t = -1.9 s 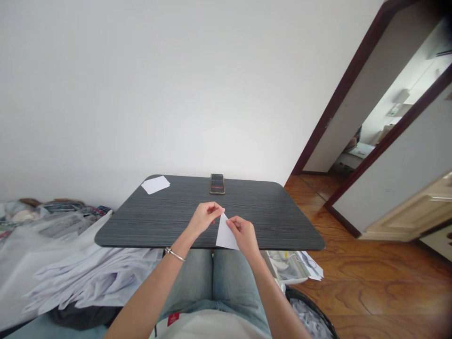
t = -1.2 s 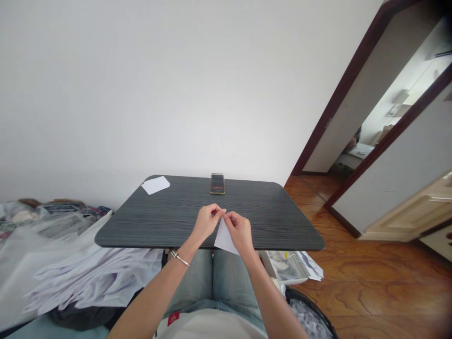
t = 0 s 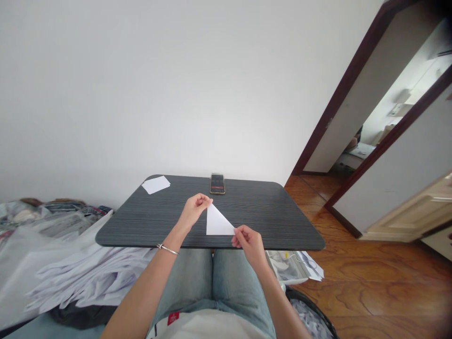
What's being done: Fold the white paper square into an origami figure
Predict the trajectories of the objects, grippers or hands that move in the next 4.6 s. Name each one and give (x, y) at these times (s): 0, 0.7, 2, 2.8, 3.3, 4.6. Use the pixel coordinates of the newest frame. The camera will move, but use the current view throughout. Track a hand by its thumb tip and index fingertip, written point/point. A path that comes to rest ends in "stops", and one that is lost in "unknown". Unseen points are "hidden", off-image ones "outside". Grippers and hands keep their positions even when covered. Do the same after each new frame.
white paper square: (217, 223) (221, 231) (221, 235) (216, 235) (216, 236) (223, 233)
left hand: (213, 201)/(211, 204) (217, 220)/(218, 221) (215, 223)/(214, 229) (221, 225)/(219, 230) (223, 225)/(222, 230) (207, 223)/(204, 229)
right hand: (235, 229)/(234, 239) (236, 226)/(234, 231) (234, 226)/(233, 232) (238, 220)/(234, 228) (233, 223)/(233, 229) (243, 219)/(245, 227)

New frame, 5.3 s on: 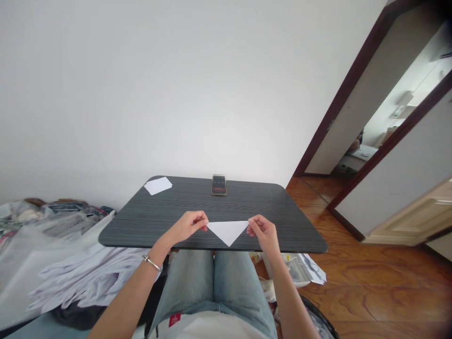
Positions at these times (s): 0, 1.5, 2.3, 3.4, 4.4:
white paper square: (228, 231) (227, 228) (223, 229) (232, 233) (235, 240)
left hand: (209, 221)/(207, 228) (213, 221)/(214, 218) (215, 216)/(215, 217) (234, 229)/(233, 230) (235, 237)/(233, 239)
right hand: (249, 220)/(249, 226) (248, 221)/(248, 225) (239, 227)/(239, 232) (235, 220)/(233, 224) (241, 217)/(238, 222)

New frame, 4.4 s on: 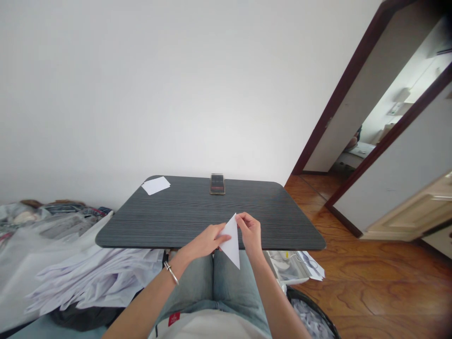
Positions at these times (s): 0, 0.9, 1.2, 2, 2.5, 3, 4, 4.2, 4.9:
white paper square: (231, 240) (230, 242) (230, 241) (227, 238) (228, 240) (225, 240) (209, 218) (211, 218) (214, 222)
left hand: (231, 237)/(229, 239) (231, 239)/(230, 240) (231, 237)/(230, 237) (229, 235)/(229, 235) (231, 233)/(228, 237) (228, 219)/(224, 227) (203, 200)/(200, 209) (205, 201)/(202, 210) (208, 203)/(209, 208)
right hand: (237, 216)/(234, 222) (244, 213)/(241, 216) (236, 218)/(235, 221) (238, 215)/(235, 216) (235, 216)/(233, 219) (231, 217)/(230, 222) (228, 236)/(228, 241) (231, 230)/(226, 235) (233, 229)/(231, 234)

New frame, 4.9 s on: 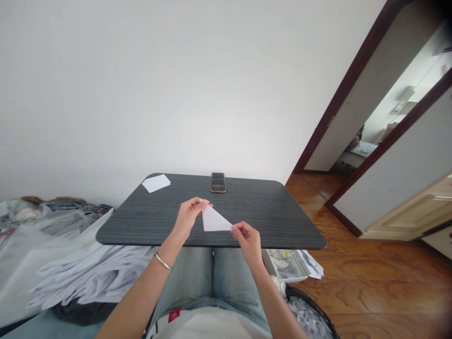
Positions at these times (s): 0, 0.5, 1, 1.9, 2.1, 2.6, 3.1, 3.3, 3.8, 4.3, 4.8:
white paper square: (214, 220) (217, 217) (218, 218) (216, 218) (217, 219) (225, 224) (220, 223) (219, 224) (222, 226) (222, 223) (224, 221)
left hand: (208, 201)/(209, 206) (205, 200)/(210, 198) (210, 203)/(218, 199) (221, 215)/(221, 210) (218, 214)/(220, 209) (221, 219)/(223, 217) (213, 213)/(214, 208) (213, 213)/(214, 200) (213, 220)/(218, 216) (209, 224)/(205, 223) (211, 220)/(207, 222)
right hand: (233, 227)/(232, 233) (237, 223)/(235, 230) (235, 224)/(233, 231) (222, 234)/(225, 221) (230, 228)/(225, 225) (238, 218)/(238, 227) (239, 221)/(238, 213) (241, 228)/(230, 226) (235, 232)/(230, 226) (233, 232)/(230, 226) (232, 229)/(232, 224)

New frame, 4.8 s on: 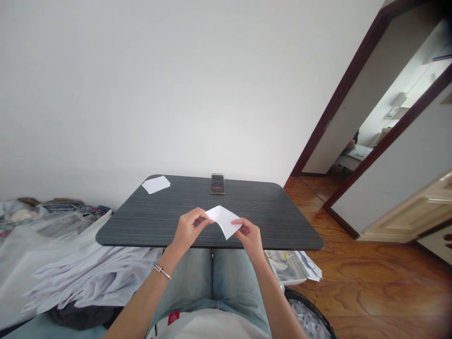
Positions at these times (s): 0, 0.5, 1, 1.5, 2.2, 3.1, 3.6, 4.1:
left hand: (213, 221)/(209, 223) (212, 224)/(208, 224) (214, 224)/(208, 223) (214, 219)/(210, 224) (216, 223)/(209, 227) (221, 224)/(222, 217) (222, 221)/(220, 211) (220, 219)/(219, 216)
right hand: (232, 229)/(232, 225) (233, 231)/(234, 229) (236, 221)/(239, 228) (234, 224)/(234, 227) (237, 223)/(239, 228) (231, 225)/(236, 231) stops

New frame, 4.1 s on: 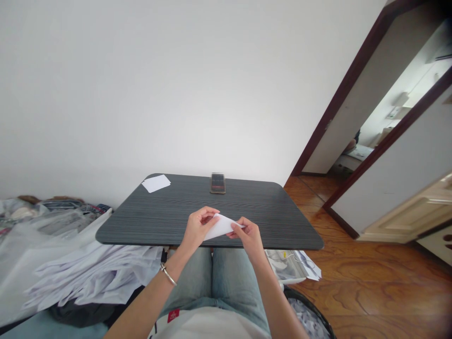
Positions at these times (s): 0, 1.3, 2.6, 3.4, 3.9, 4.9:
right hand: (231, 224)/(235, 230) (239, 218)/(236, 221) (235, 220)/(234, 223) (232, 219)/(231, 223) (236, 216)/(231, 224) (237, 215)/(229, 215)

